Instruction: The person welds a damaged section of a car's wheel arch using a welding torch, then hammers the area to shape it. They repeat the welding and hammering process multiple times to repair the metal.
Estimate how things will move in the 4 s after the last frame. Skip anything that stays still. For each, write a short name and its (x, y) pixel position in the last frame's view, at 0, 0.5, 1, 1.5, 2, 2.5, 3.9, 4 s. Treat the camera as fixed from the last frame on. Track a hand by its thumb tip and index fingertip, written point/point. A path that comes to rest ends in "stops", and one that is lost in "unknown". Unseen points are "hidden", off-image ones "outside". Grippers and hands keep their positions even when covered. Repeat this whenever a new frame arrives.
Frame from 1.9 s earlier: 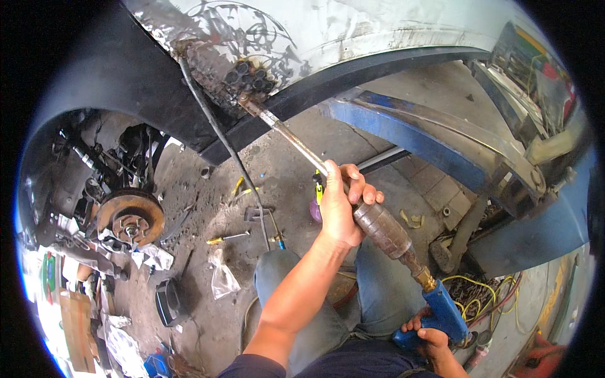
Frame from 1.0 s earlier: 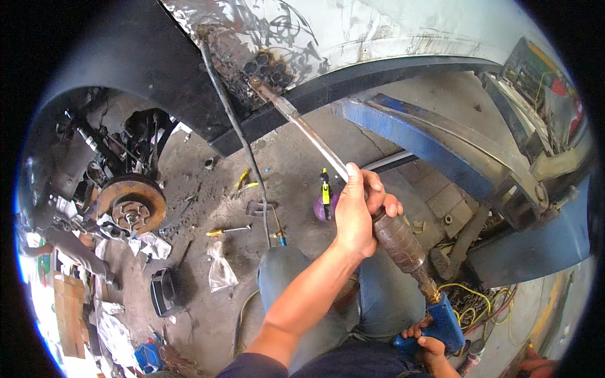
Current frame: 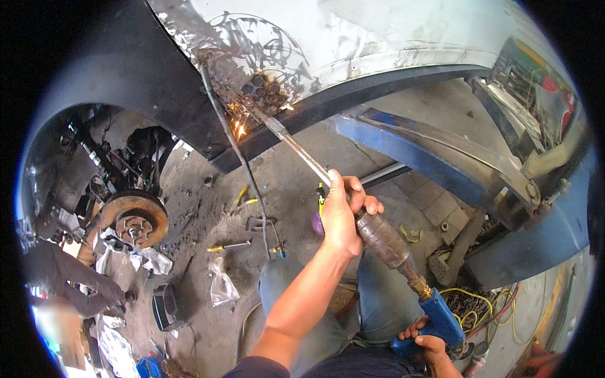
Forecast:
slide hammer dent puller with blue grip: (381, 238) (378, 245) (392, 260) (386, 249) (380, 244) (379, 246) (386, 242) (385, 241)
left hand: (326, 176)/(354, 189) (322, 181)/(348, 197) (337, 194)/(366, 213) (337, 186)/(363, 201) (331, 180)/(356, 195) (332, 182)/(354, 196) (343, 181)/(367, 195) (341, 181)/(364, 194)
right hand: (419, 340)/(419, 320) (416, 344)/(416, 328) (422, 352)/(424, 337) (421, 346)/(421, 330) (417, 344)/(418, 327) (416, 344)/(417, 329) (425, 340)/(426, 324) (424, 339)/(426, 323)

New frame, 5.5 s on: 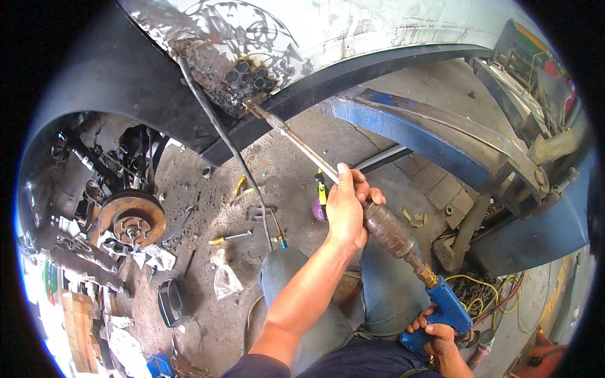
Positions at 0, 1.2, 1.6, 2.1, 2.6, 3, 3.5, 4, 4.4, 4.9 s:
slide hammer dent puller with blue grip: (387, 229) (381, 237) (389, 255) (385, 241) (390, 237) (397, 232) (399, 221) (395, 217) (389, 227) (409, 214)
right hand: (429, 329)/(428, 311) (423, 334)/(419, 319) (423, 345)/(426, 330) (424, 337)/(427, 320) (426, 334)/(427, 317) (428, 333)/(428, 316) (428, 327)/(428, 309) (426, 325)/(424, 303) (415, 332)/(415, 312) (434, 325)/(435, 308)

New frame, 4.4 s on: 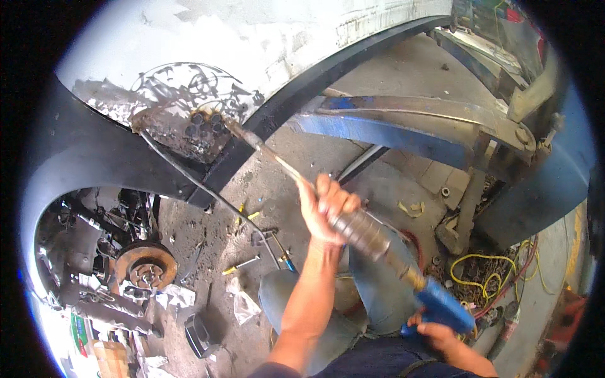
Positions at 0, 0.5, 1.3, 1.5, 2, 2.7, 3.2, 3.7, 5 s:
slide hammer dent puller with blue grip: (361, 233) (381, 214) (376, 212) (376, 212) (373, 217) (371, 230) (363, 229) (359, 243) (426, 225)
left hand: (291, 172)/(318, 187) (325, 160)/(349, 172) (321, 157)/(344, 168) (320, 159)/(342, 169) (306, 153)/(332, 171) (303, 171)/(332, 185) (293, 175)/(322, 187) (278, 184)/(306, 205) (402, 197)/(411, 201)
right hand: (417, 328)/(416, 307) (437, 317)/(436, 299) (434, 314)/(432, 294) (433, 314)/(431, 293) (427, 320)/(426, 298) (432, 324)/(434, 307) (428, 321)/(430, 301) (421, 328)/(421, 311) (471, 295)/(463, 292)

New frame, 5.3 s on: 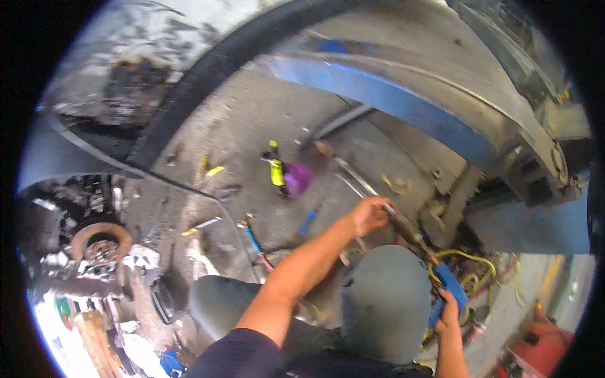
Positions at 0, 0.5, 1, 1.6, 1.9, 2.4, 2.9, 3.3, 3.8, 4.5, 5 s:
slide hammer dent puller with blue grip: (402, 225) (396, 206) (382, 200) (354, 211) stops
brass gas welding torch with blue handle: (245, 224) (245, 224) (245, 224) (247, 223) (259, 217) (247, 254) (234, 169) (242, 225) (254, 226) (237, 274) (229, 281)
purple lighter: hidden (289, 258) (287, 259) (287, 272) (288, 281) (288, 305) (199, 356) (208, 283) (250, 268) (123, 254) (132, 256)
left hand: (387, 199)/(395, 204) (395, 199)/(394, 198) (300, 263)/(290, 270) (271, 244)/(268, 248) (280, 246)/(273, 244) (296, 290)/(287, 293) (243, 298)/(213, 294) (260, 240)/(235, 222) (271, 236)/(252, 218) (113, 235)/(130, 223) (129, 238)/(139, 235)
right hand: (442, 289)/(440, 290) (440, 256)/(435, 261) (408, 256)/(416, 246) (418, 241)/(425, 229) (366, 248)/(369, 226) (283, 275)/(296, 246) (193, 234)/(208, 237) (247, 241)/(251, 219) (258, 238)/(259, 219) (248, 275)/(242, 261) (242, 282)/(240, 265)

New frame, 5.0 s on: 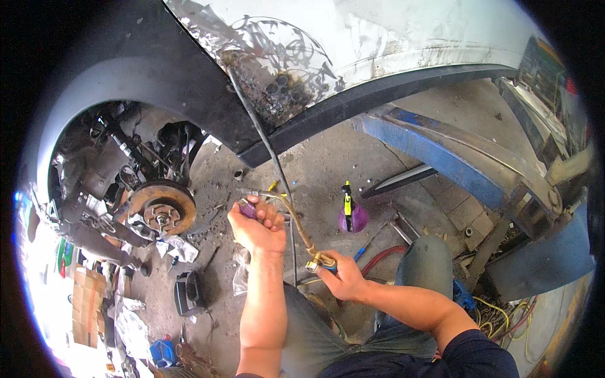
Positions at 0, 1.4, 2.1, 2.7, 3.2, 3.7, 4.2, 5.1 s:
brass gas welding torch with blue handle: (317, 259) (322, 257) (327, 257) (331, 259) (331, 258) (340, 254) (335, 184) (323, 180)
purple lighter: (248, 210) (319, 289) (324, 293) (329, 293) (332, 294) (339, 282) (324, 202) (312, 192)
left hand: (238, 201)/(252, 200) (328, 273)/(328, 259) (332, 277)/(336, 260) (332, 282)/(339, 263) (331, 283)/(340, 263) (340, 271)/(347, 245) (337, 195)/(329, 177) (322, 185)/(315, 174)
right hand: (318, 269)/(318, 257) (326, 273)/(329, 259) (326, 274)/(327, 257) (331, 270)/(334, 268) (332, 270)/(335, 266) (338, 268)/(334, 255) (328, 195)/(334, 194) (318, 191)/(323, 190)

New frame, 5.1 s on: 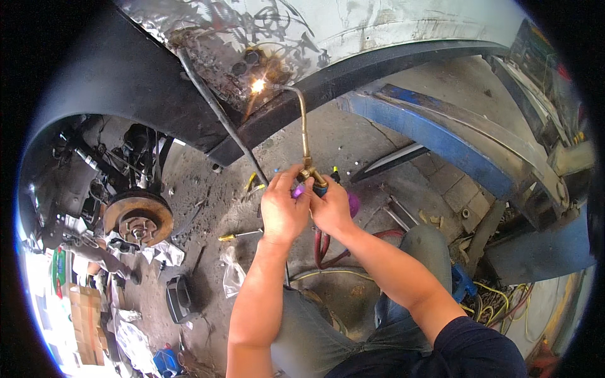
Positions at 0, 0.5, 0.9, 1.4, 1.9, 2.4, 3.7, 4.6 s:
brass gas welding torch with blue handle: (309, 171) (310, 171) (310, 169) (312, 168) (310, 171) (312, 168) (311, 172) (325, 257)
purple lighter: (298, 191) (299, 190) (299, 189) (299, 188) (298, 191) (299, 189) (300, 189) (314, 260)
left hand: (309, 181)/(300, 168) (312, 181)/(302, 168) (312, 178)/(301, 164) (313, 177)/(302, 165) (312, 179)/(302, 167) (314, 177)/(302, 164) (315, 180)/(303, 167) (323, 261)/(321, 250)
right hand: (304, 187)/(309, 184) (307, 187)/(313, 182) (306, 184)/(310, 182) (306, 183)/(316, 184) (305, 186)/(316, 185) (306, 184)/(319, 184) (306, 188)/(319, 185) (322, 271)/(319, 259)

